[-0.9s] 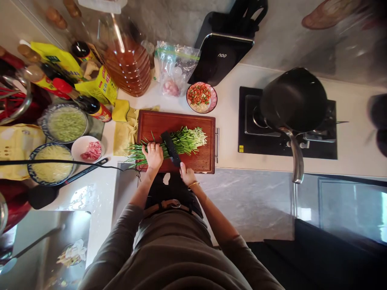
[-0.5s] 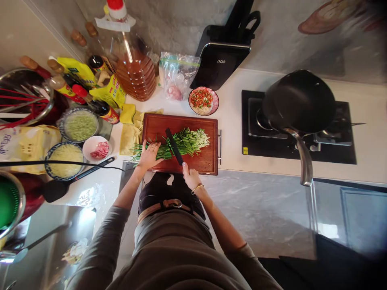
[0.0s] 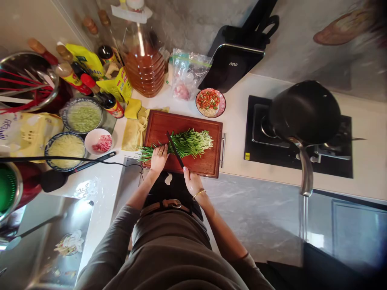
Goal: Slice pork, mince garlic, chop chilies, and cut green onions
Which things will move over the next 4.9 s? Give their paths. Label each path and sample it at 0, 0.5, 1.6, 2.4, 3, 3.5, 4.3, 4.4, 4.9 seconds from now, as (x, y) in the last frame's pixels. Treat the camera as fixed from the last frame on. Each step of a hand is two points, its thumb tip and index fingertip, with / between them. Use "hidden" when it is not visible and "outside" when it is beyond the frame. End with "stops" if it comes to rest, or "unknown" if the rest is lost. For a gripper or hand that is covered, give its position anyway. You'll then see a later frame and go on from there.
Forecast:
black kitchen knife: (175, 151) (175, 153) (175, 150) (165, 154) (168, 151) (166, 155) (168, 147) (166, 149) (162, 160)
left hand: (168, 154)/(168, 144) (164, 155)/(166, 149) (159, 155)/(162, 155) (160, 149)/(161, 149) (157, 158)/(160, 154) (158, 159)/(160, 154) (159, 156)/(159, 152) (156, 155)/(157, 152) (154, 159)/(153, 154)
right hand: (185, 168)/(182, 175) (182, 165)/(181, 175) (184, 167)/(180, 176) (172, 165)/(171, 173) (178, 166)/(177, 176) (177, 170)/(176, 171) (178, 162)/(177, 172) (177, 164)/(177, 174) (171, 171)/(172, 177)

